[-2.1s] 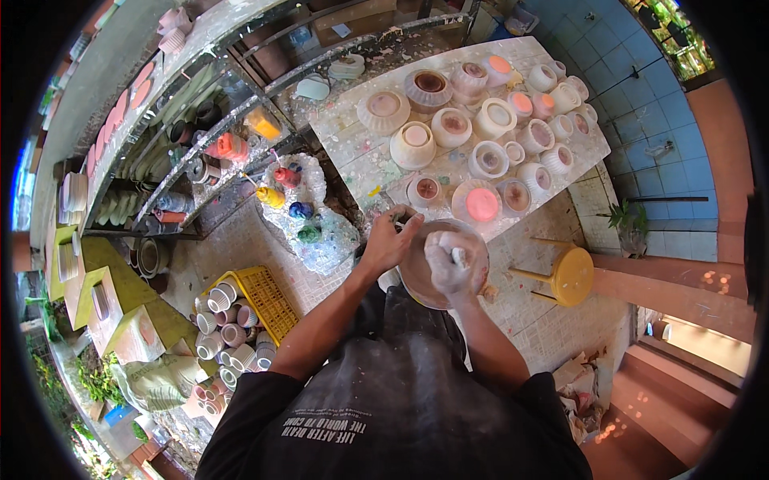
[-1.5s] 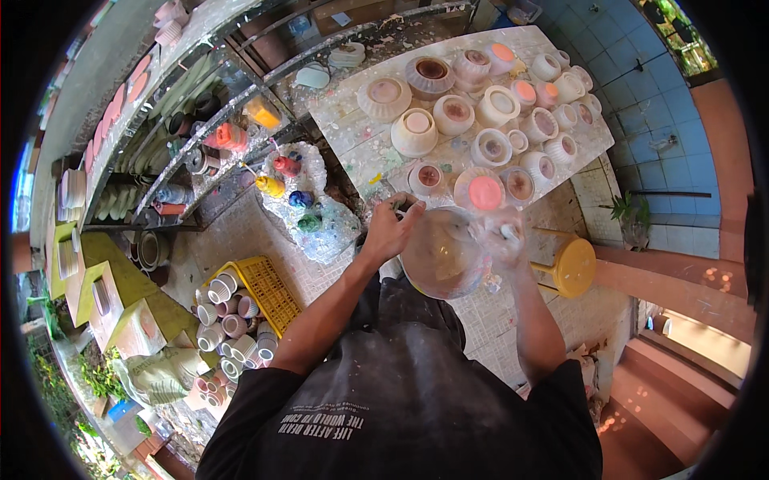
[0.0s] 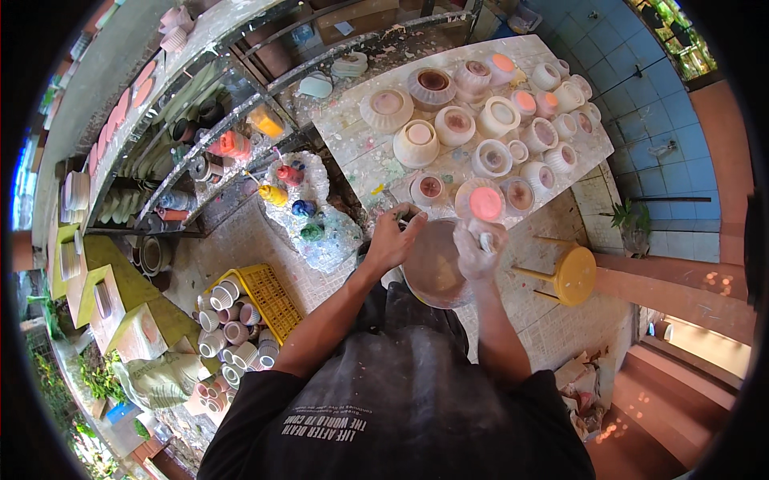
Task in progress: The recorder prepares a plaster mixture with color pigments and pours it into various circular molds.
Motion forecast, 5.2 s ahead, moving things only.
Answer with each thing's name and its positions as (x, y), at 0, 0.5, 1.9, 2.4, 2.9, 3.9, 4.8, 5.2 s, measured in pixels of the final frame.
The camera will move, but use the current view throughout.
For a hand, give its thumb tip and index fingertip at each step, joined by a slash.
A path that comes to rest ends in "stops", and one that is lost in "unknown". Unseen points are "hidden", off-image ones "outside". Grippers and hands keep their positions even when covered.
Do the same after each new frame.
plaster-coated stirring stick: (484, 240) (479, 247) (494, 246) (472, 280) (447, 295) (473, 262) (454, 275) (467, 246)
right hand: (458, 230)/(476, 248) (453, 242)/(469, 256) (481, 236)/(491, 251) (446, 271)/(466, 283) (415, 288)/(434, 296) (446, 249)/(456, 265) (431, 271)/(449, 282) (436, 242)/(456, 256)

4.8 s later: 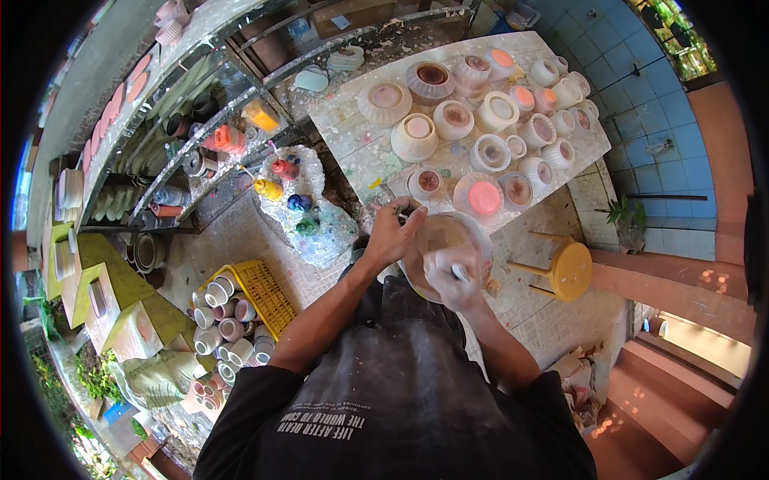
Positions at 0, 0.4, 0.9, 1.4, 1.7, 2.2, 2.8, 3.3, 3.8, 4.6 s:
plaster-coated stirring stick: (457, 270) (471, 241) (474, 241) (491, 233) (495, 263) (497, 242) (482, 276) (460, 280) (456, 279) (462, 244)
right hand: (434, 266)/(452, 277) (439, 237)/(460, 251) (451, 235)/(466, 253) (470, 234)/(491, 242) (483, 276)/(498, 275) (514, 243)/(523, 252) (458, 266)/(480, 281) (437, 266)/(458, 279) (435, 266)/(455, 278) (437, 234)/(451, 244)

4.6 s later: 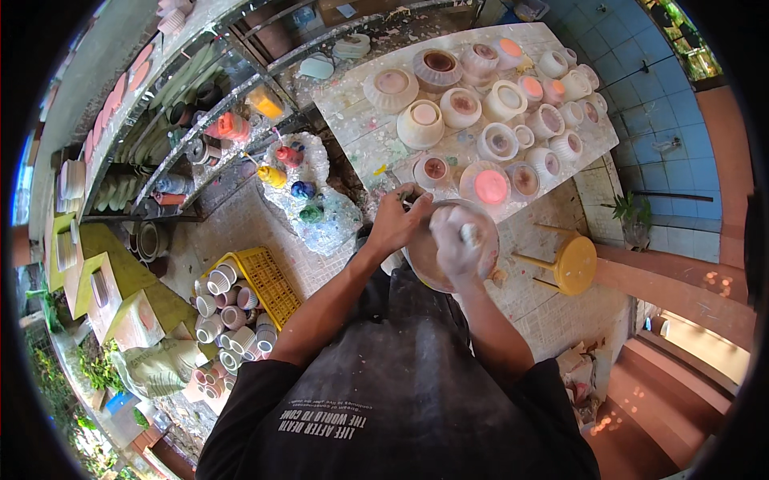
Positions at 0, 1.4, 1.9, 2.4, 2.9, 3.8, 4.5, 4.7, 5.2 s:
plaster-coated stirring stick: (467, 233) (472, 259) (474, 239) (478, 248) (474, 254) (494, 229) (461, 253) (486, 224) (497, 213)
right hand: (442, 222)/(456, 232) (447, 244)/(468, 259) (449, 233)/(466, 247) (452, 240)/(472, 253) (445, 245)/(465, 256) (468, 223)/(481, 239) (439, 233)/(456, 246) (455, 216)/(472, 233) (470, 218)/(492, 225)

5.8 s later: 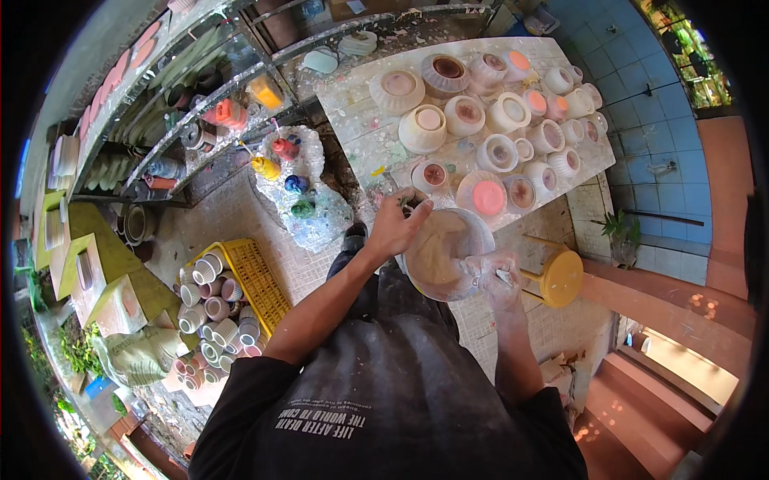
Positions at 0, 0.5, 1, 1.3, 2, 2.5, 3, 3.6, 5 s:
plaster-coated stirring stick: (493, 272) (500, 272) (491, 279) (490, 279) (449, 264) (461, 239) (471, 234) (486, 228) (468, 266)
left hand: (428, 205)/(425, 208) (435, 209)/(429, 209) (439, 213)/(432, 213) (439, 211)/(433, 209) (305, 285)/(303, 288) (311, 358)/(313, 362) (308, 338)/(311, 344) (256, 273)/(261, 276) (266, 262)/(271, 266)
right hand: (475, 278)/(484, 283) (561, 275)/(555, 290) (545, 306)/(546, 318) (499, 278)/(503, 293) (445, 256)/(449, 272) (444, 227)/(446, 243) (471, 215)/(478, 233) (494, 215)/(495, 217) (467, 246)/(473, 267)

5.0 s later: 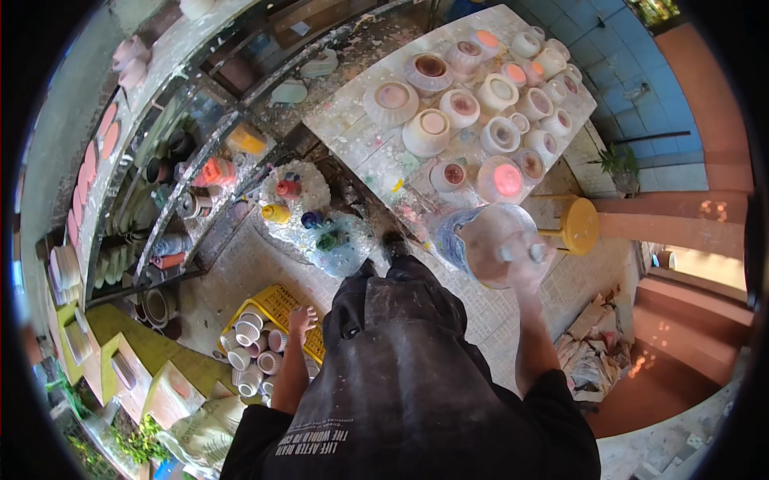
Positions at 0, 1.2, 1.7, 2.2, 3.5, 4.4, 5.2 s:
plaster-coated stirring stick: (519, 253) (526, 243) (528, 290) (536, 279) (543, 273) (527, 263) (534, 250)
green pigment bottle: (327, 240) (330, 253) (391, 252) (446, 251) (461, 252) (353, 249) (342, 247)
left hand: (309, 303)/(314, 305) (340, 260)/(320, 247) (404, 280)/(384, 230) (432, 275)/(423, 213) (443, 278)/(437, 221) (365, 262)/(351, 237) (346, 257)/(336, 241)
right hand: (512, 235)/(524, 253) (532, 226)/(529, 235) (509, 286)/(524, 293) (521, 272)/(539, 281) (523, 269)/(541, 278) (522, 257)/(524, 264) (547, 249)/(550, 263)

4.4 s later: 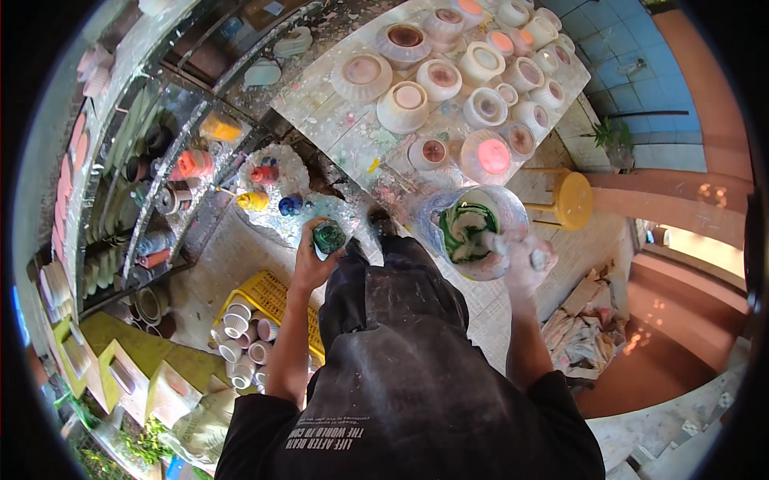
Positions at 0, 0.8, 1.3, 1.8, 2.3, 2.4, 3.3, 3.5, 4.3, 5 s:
plaster-coated stirring stick: (514, 250) (522, 235) (521, 276) (546, 218) (558, 239) (533, 234) (531, 236) (533, 242) (533, 259) (540, 254)
yellow pigment squeeze bottle: (252, 200) (252, 200) (252, 200) (252, 200) (255, 201) (248, 206) (353, 231) (426, 238) (456, 245) (453, 241)
left hand: (342, 250)/(325, 224) (327, 240)/(315, 225) (329, 243)/(313, 227) (295, 260)/(288, 258) (268, 201)/(248, 203) (261, 202)/(248, 205) (349, 265)/(337, 224) (397, 267)/(392, 222) (418, 270)/(411, 225) (416, 265)/(411, 222)
right hand: (508, 242)/(511, 251) (537, 234)/(540, 250) (538, 270)/(541, 285) (584, 205)/(573, 202) (586, 222)/(581, 241) (563, 227)/(561, 247) (523, 231)/(527, 244) (523, 238)/(538, 255) (517, 250)/(532, 263) (531, 252)/(543, 267)

